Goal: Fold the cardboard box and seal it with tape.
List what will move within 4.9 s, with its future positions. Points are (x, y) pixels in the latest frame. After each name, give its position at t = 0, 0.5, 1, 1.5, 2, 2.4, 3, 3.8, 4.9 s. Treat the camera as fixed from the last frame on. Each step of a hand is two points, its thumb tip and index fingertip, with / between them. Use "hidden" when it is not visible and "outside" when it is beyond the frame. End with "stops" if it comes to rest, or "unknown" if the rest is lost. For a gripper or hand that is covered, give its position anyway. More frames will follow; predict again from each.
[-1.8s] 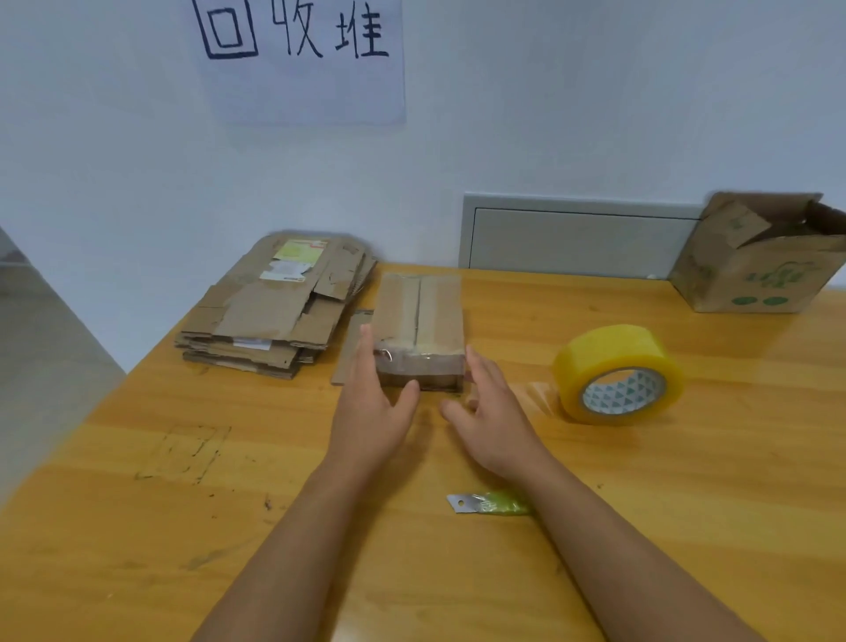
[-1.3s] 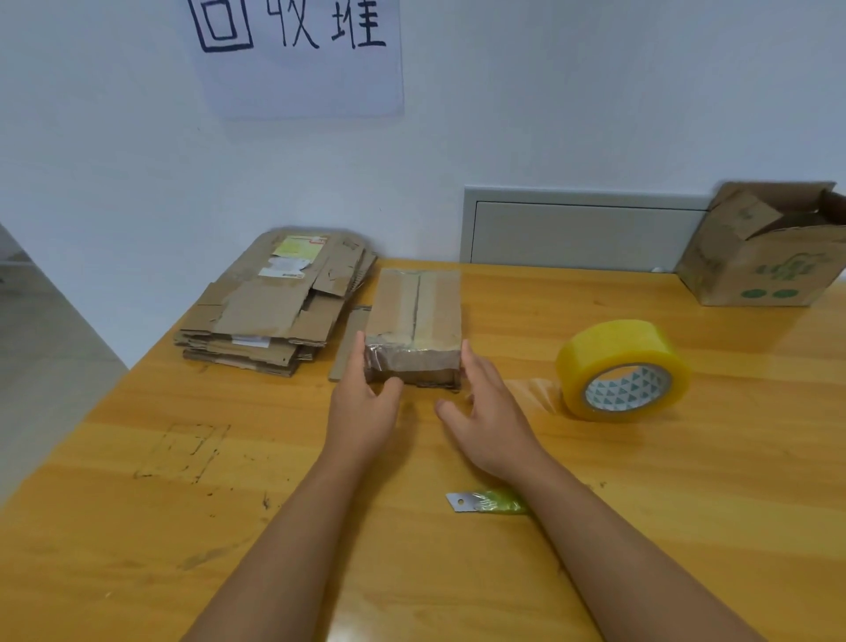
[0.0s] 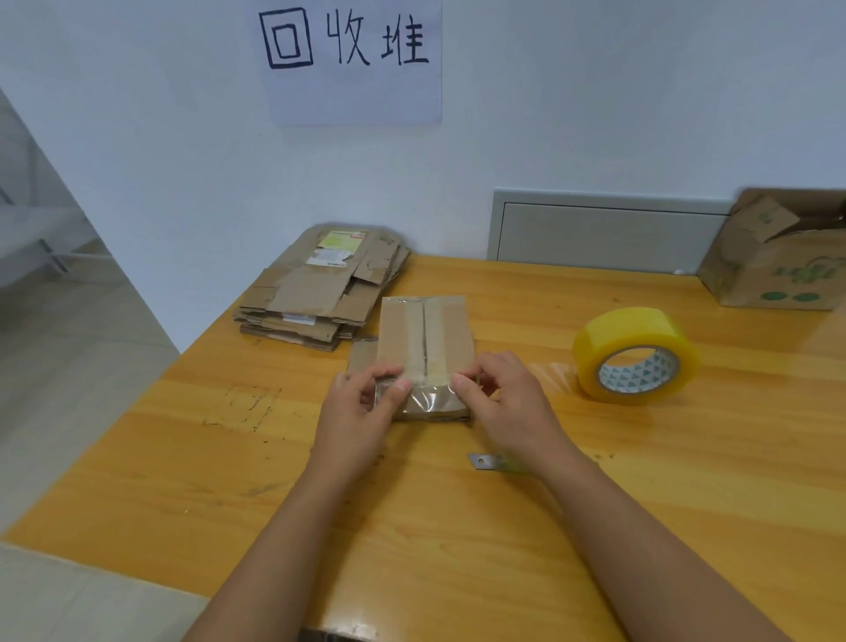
small taped brown cardboard box: (426, 356) (422, 356) (425, 357) (426, 357) (427, 354) (430, 352) (437, 347) (445, 308) (457, 304)
left hand: (405, 378)/(403, 363) (399, 394)/(399, 361) (395, 391)/(402, 366) (374, 392)/(402, 364) (376, 381)/(403, 358) (398, 391)/(404, 363) (424, 386)/(428, 360) (423, 326)/(387, 293) (390, 326)/(405, 367)
right hand: (452, 378)/(460, 390) (462, 399)/(457, 377) (467, 395)/(458, 373) (483, 394)/(454, 370) (482, 386)/(458, 365) (462, 394)/(456, 374) (458, 386)/(462, 390) (476, 396)/(454, 372) (535, 344)/(523, 369)

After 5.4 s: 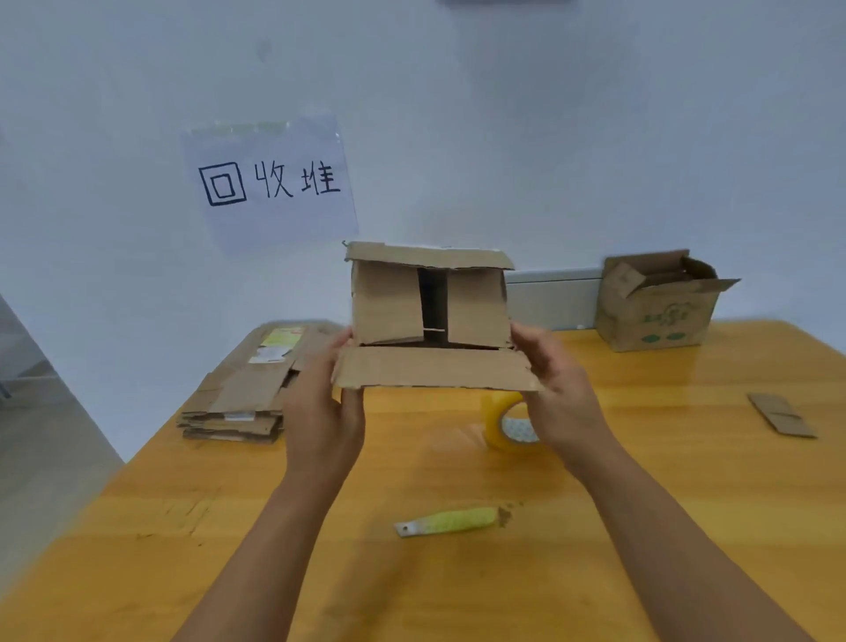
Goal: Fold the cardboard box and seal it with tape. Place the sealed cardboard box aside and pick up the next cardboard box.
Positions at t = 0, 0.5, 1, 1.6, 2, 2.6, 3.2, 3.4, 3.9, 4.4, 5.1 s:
small taped brown cardboard box: (431, 315) (515, 360) (537, 289) (565, 315) stops
cardboard box with yellow and white label: (258, 371) (258, 371) (258, 371) (258, 371) (258, 371) (258, 371) (258, 371) (258, 371) (277, 373) (296, 349) (337, 462)
left hand: (350, 368)/(351, 334) (480, 361)/(448, 314) (493, 291)/(477, 271) (510, 314)/(524, 316) (520, 361)/(549, 334) (507, 346)/(520, 311) (311, 437)/(313, 400) (272, 425)/(272, 390) (262, 407)/(264, 392) (214, 386)/(218, 362) (251, 486)/(206, 453)
right hand: (505, 364)/(493, 330) (518, 363)/(585, 328) (612, 295)/(596, 303) (627, 344)/(626, 335) (597, 351)/(597, 336) (594, 337)/(612, 300) (341, 444)/(345, 395) (323, 471)/(329, 428) (324, 472)/(335, 438) (328, 461)/(337, 421) (381, 465)/(405, 406)

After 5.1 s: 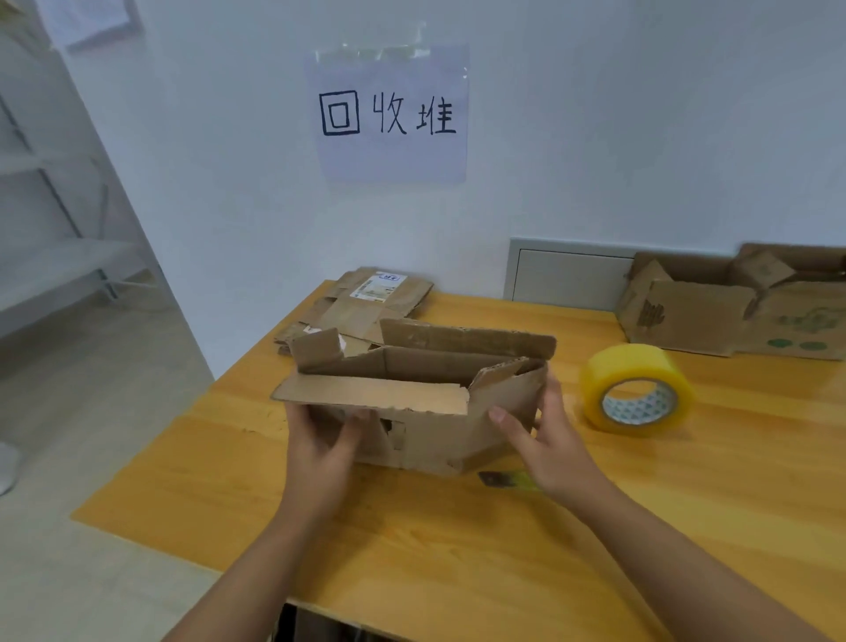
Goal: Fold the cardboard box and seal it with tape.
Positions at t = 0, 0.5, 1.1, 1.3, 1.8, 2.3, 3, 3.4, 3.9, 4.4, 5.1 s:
cardboard box with yellow and white label: (420, 404) (412, 390) (447, 341) (444, 344) (445, 332) (439, 374) (436, 376) (436, 377) (436, 382) (435, 363) (430, 402)
left hand: (366, 405)/(324, 367) (383, 405)/(339, 369) (359, 332)/(373, 313) (347, 331)/(381, 322) (322, 319)/(364, 296) (381, 358)/(374, 336) (365, 329)/(378, 346) (373, 329)/(350, 274) (372, 328)/(376, 312) (374, 328)/(373, 300) (367, 373)/(370, 347)
right hand: (491, 412)/(514, 361) (488, 377)/(480, 348) (522, 337)/(500, 318) (547, 326)/(505, 315) (534, 380)/(513, 312) (498, 373)/(506, 328) (500, 327)/(488, 326) (488, 329)/(515, 273) (486, 340)/(485, 311) (473, 339)/(485, 302) (479, 361)/(481, 334)

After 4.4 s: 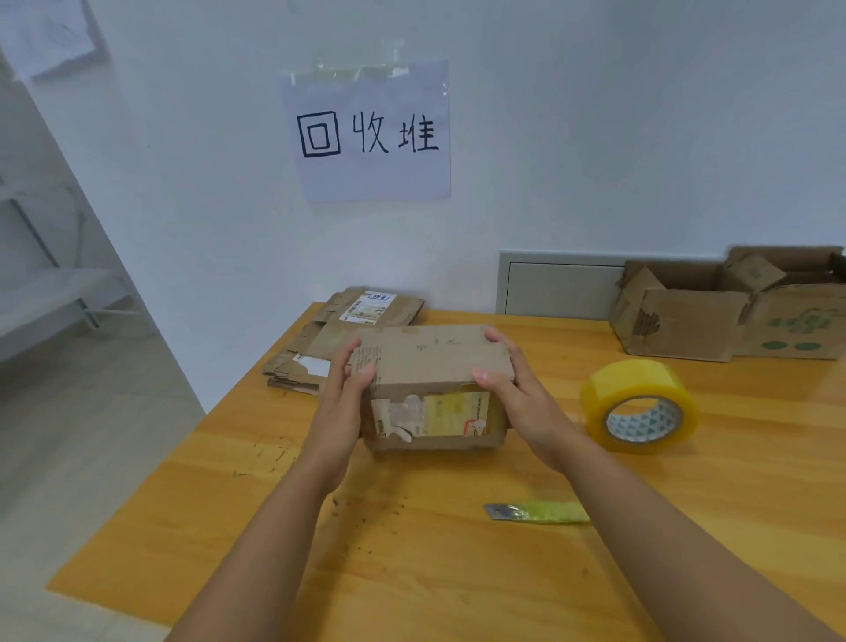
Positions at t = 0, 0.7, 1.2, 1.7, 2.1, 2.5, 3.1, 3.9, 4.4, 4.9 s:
cardboard box with yellow and white label: (431, 387) (430, 432) (435, 426) (430, 425) (431, 426) (427, 424) (433, 424) (433, 422) (434, 423) (405, 434)
yellow packing tape roll: (640, 406) (640, 406) (640, 406) (640, 406) (640, 406) (640, 406) (640, 406) (658, 410) (634, 393) (604, 377)
left hand: (366, 361)/(364, 331) (362, 408)/(363, 380) (407, 412)/(400, 392) (439, 417)/(413, 396) (449, 415)/(424, 395) (453, 415)/(439, 390) (479, 444)/(441, 397) (475, 438)/(444, 390) (476, 438)/(448, 387) (446, 446)/(418, 402)
right hand: (470, 368)/(481, 327) (478, 389)/(478, 359) (472, 393)/(465, 376) (471, 402)/(469, 382) (468, 419)/(465, 384) (476, 422)/(470, 384) (573, 385)/(589, 356) (592, 372)/(624, 374) (590, 335)/(620, 360) (571, 320)/(601, 349)

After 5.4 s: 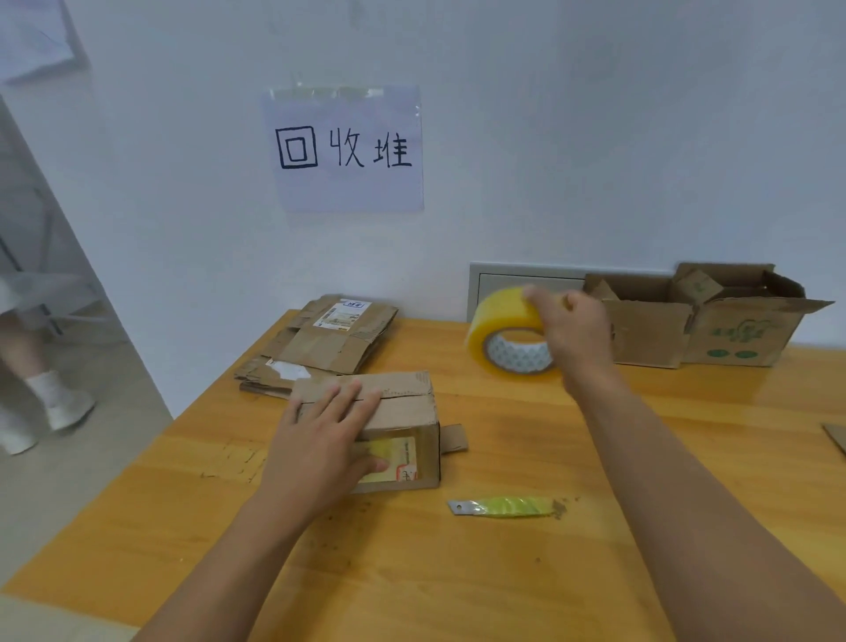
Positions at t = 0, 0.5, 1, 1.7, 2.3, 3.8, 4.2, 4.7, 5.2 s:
cardboard box with yellow and white label: (368, 430) (455, 410) (500, 410) stops
yellow packing tape roll: (516, 334) (565, 252) (560, 277) (566, 292) (568, 319) (569, 334) (569, 338) (562, 339) (545, 337)
left hand: (384, 472)/(370, 395) (481, 434)/(458, 362) (512, 405)/(496, 355) (485, 328)/(503, 383) (465, 344)/(477, 364) (455, 341)/(464, 364) (456, 337)/(464, 363) (408, 348)/(420, 366) (410, 368)/(417, 378)
right hand: (525, 285)/(555, 315) (576, 183)/(612, 222) (573, 218)/(566, 249) (584, 246)/(574, 257) (579, 270)/(574, 284) (579, 289)/(578, 307) (562, 369)/(578, 334) (570, 361)/(589, 307) (566, 351)/(570, 324)

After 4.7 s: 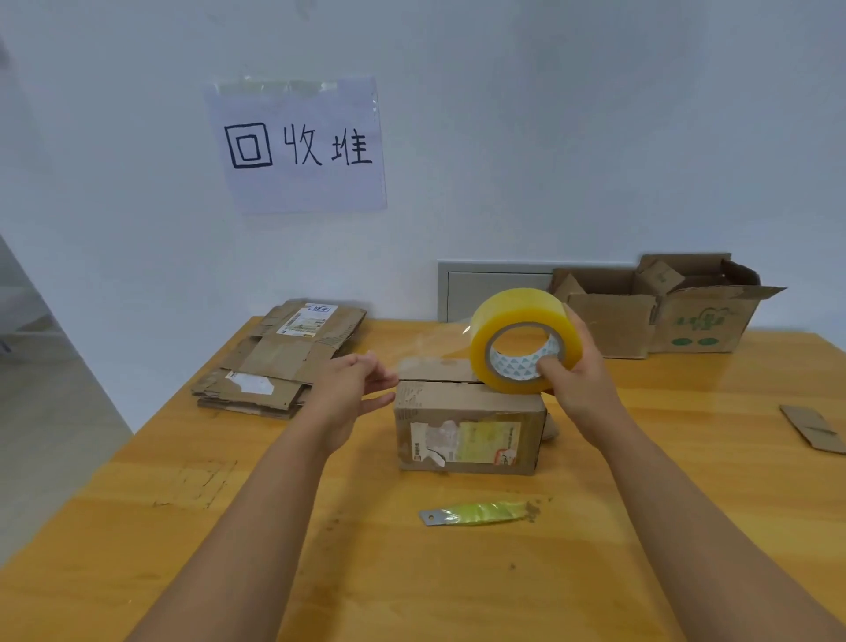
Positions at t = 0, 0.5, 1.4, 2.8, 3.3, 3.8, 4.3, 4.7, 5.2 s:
yellow packing tape roll: (525, 342) (517, 341) (519, 342) (519, 342) (515, 342) (541, 342) (540, 343) (530, 343) (551, 345)
left hand: (371, 355)/(385, 373) (376, 375)/(383, 385) (381, 379)/(384, 374) (439, 393)/(403, 356) (435, 398)/(416, 355) (429, 399)/(417, 359) (434, 397)/(436, 363) (474, 404)/(445, 365) (470, 405)/(457, 360)
right hand: (538, 360)/(555, 304) (533, 350)/(536, 322) (536, 353)/(535, 327) (515, 361)/(529, 347) (519, 359)/(531, 347) (561, 342)/(569, 330) (538, 364)/(550, 349) (533, 359)/(550, 348) (571, 349)/(582, 340)

